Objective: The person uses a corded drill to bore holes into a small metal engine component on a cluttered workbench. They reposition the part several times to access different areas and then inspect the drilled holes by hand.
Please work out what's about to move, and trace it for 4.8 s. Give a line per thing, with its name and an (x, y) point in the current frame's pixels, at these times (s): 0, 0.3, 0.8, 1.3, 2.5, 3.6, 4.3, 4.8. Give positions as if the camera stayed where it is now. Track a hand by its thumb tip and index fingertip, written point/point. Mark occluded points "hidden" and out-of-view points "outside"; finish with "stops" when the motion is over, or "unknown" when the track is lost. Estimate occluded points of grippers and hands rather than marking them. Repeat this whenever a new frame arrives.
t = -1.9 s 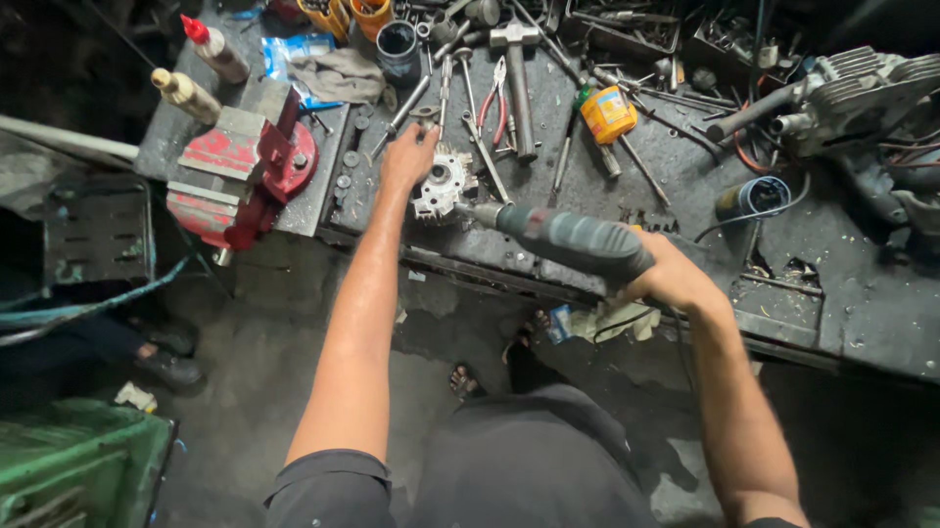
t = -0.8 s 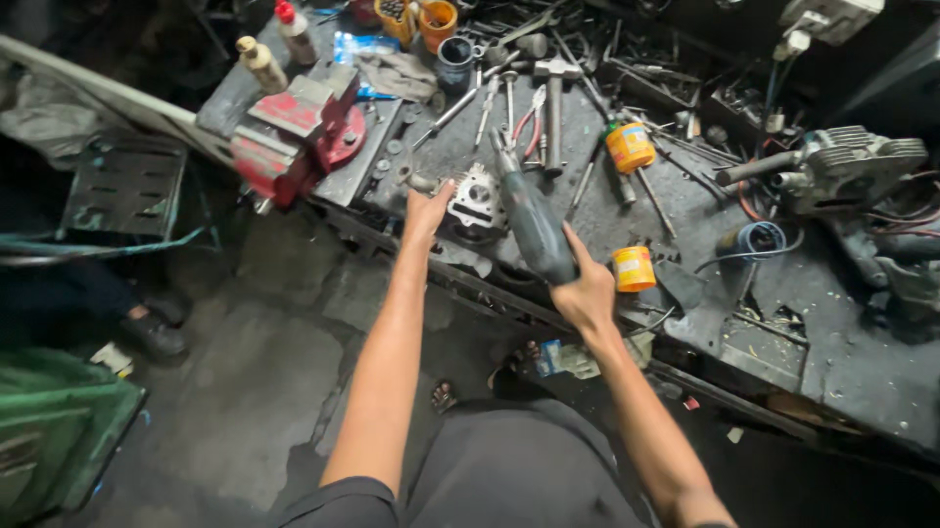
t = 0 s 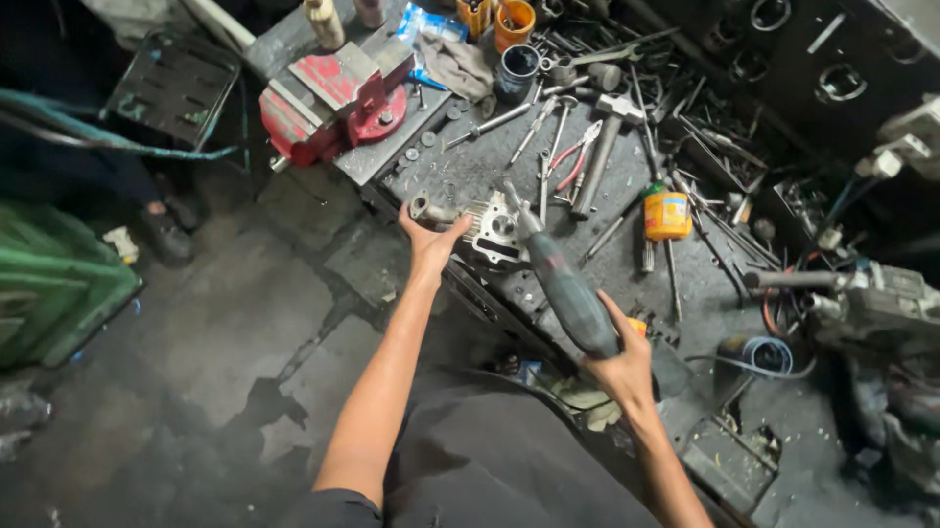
grey corded drill: (566, 286) (609, 338) (643, 257) (725, 358) (544, 336) (519, 236) (547, 246) (577, 313)
metal cylinder head with intake pipe: (493, 232) (499, 245) (521, 273) (526, 280) (503, 264) (481, 245) (494, 252) (486, 267)
left hand: (469, 215)/(410, 197) (452, 212)/(433, 197) (434, 198)/(462, 211) (438, 216)/(462, 225) (427, 204)/(440, 214) (434, 250)/(426, 230) (459, 272)/(465, 222) (444, 281)/(455, 234)
right hand: (582, 356)/(602, 291) (638, 412)/(645, 340) (692, 334)/(681, 280) (824, 456)/(786, 403) (593, 415)/(578, 315) (547, 300)/(540, 245) (542, 315)/(572, 257) (572, 390)/(588, 338)

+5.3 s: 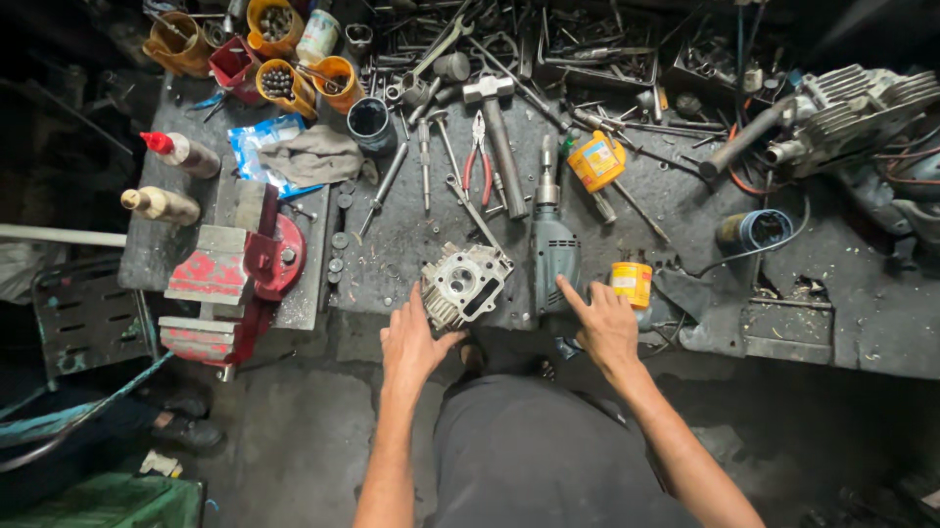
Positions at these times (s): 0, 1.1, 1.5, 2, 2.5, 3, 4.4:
left hand: (461, 336)/(413, 283) (417, 407)/(408, 421) (444, 406)/(460, 421) (364, 338)/(355, 329) (472, 321)/(415, 284) (477, 315)/(414, 270) (473, 309)/(416, 264)
right hand: (589, 328)/(561, 277) (681, 405)/(673, 390) (667, 401)/(650, 413) (842, 317)/(752, 245) (689, 453)/(669, 390) (672, 421)/(655, 382) outside

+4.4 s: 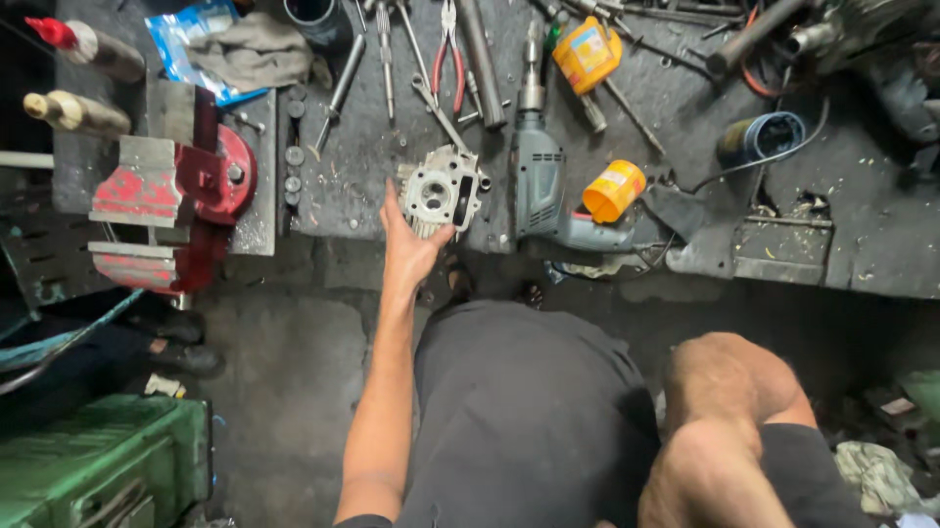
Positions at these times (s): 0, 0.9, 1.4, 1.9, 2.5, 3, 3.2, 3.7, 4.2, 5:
metal cylinder head with intake pipe: (439, 194) (441, 197) (440, 196) (441, 197) (449, 204) (446, 212) (425, 228) (433, 268) (401, 211) (377, 186)
left hand: (450, 231)/(386, 181) (452, 234)/(387, 184) (452, 231)/(387, 182) (450, 231)/(387, 187) (470, 258)/(388, 211) (400, 252)/(413, 231) (373, 257)/(437, 266) (408, 254)/(469, 285) (359, 251)/(444, 246) (417, 239)/(336, 219)
right hand: outside/(638, 516) outside/(633, 516) (653, 492)/(654, 476) (627, 390)/(635, 385) (550, 322)/(549, 292) (543, 307)/(546, 277) (539, 307)/(544, 280) (526, 300)/(534, 274) (548, 280)/(547, 253) (545, 233)/(538, 209)

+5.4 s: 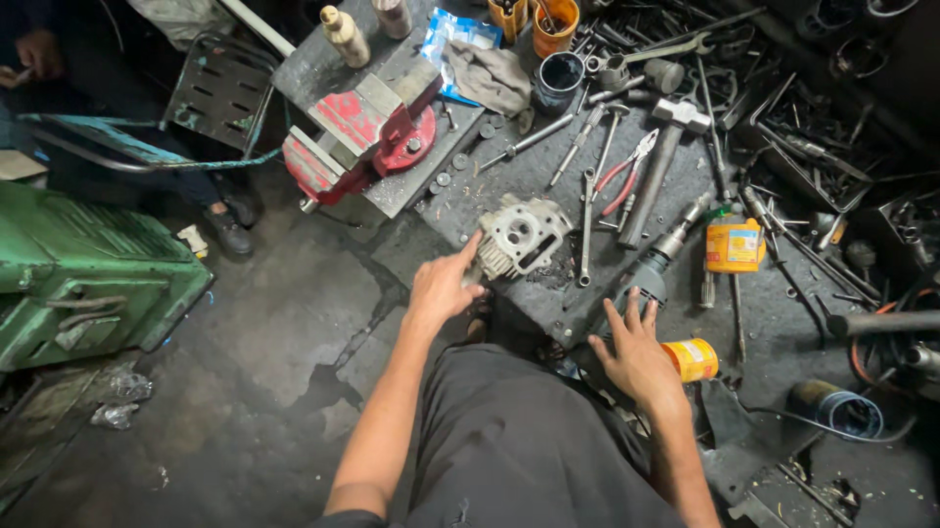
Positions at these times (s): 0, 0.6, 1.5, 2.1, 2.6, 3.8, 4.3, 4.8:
metal cylinder head with intake pipe: (519, 238) (531, 239) (531, 239) (531, 239) (536, 249) (535, 253) (536, 256) (542, 259)
small engine valve: hidden hidden hidden (597, 308) (594, 309) (545, 244) hidden hidden
left hand: (479, 290)/(476, 229) (462, 110)/(440, 89) (475, 116)/(480, 90) (572, 340)/(591, 326) (514, 278)/(481, 229) (505, 289)/(508, 262) (504, 289)/(505, 278) (508, 297)/(496, 290)
right hand: (591, 340)/(609, 301) (606, 346)/(622, 306) (596, 347)/(596, 319) (609, 308)/(604, 290) (613, 302)/(618, 295) (548, 262)/(553, 245) (532, 274)/(534, 257) (541, 278)/(546, 259)

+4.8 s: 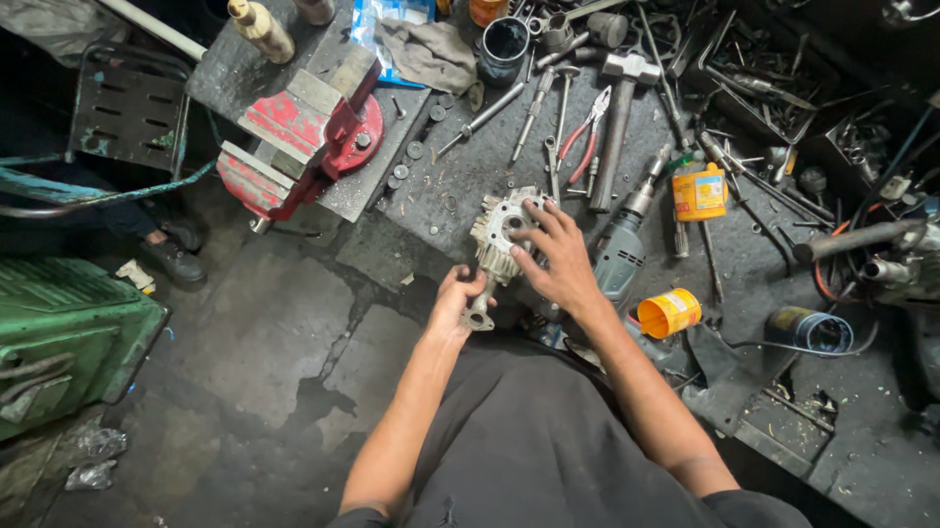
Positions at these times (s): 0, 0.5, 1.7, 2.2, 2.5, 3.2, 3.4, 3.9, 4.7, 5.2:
small engine valve: hidden hidden hidden hidden hidden hidden hidden (615, 151) (516, 231) hidden
right hand: (514, 254)/(516, 234) (515, 262)/(520, 236) (511, 245)/(515, 229) (512, 247)/(515, 231) (511, 247)/(514, 231) (511, 246)/(514, 230) (508, 246)/(518, 225) (628, 142)/(635, 123) (525, 251)/(527, 226) (515, 261)/(520, 232)

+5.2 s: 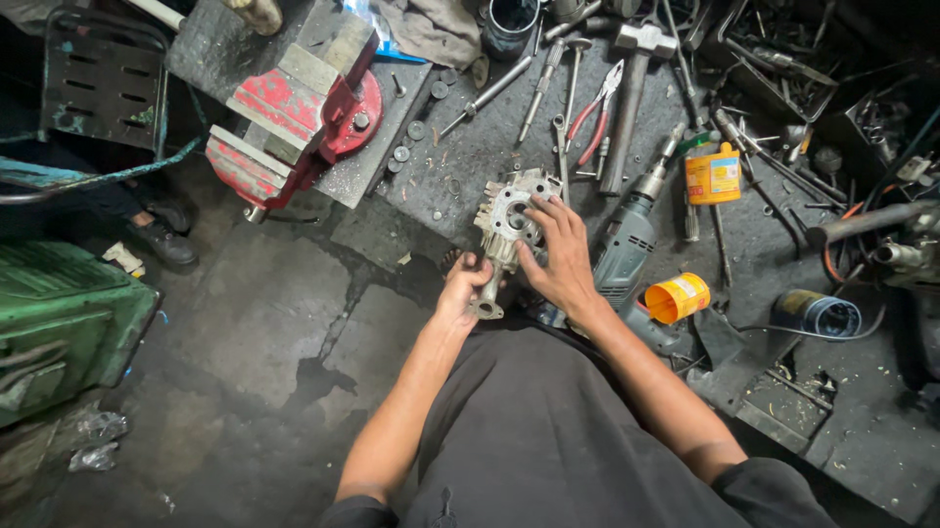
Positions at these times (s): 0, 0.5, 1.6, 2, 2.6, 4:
left hand: (490, 266)/(476, 260) (488, 262)/(479, 255) (489, 270)/(480, 253) (489, 269)/(479, 253) (488, 270)/(479, 253) (491, 266)/(494, 242)
right hand: (521, 244)/(526, 214) (519, 242)/(521, 220) (517, 230)/(521, 213) (517, 228)/(523, 213) (519, 230)/(523, 213) (519, 211)/(533, 204)

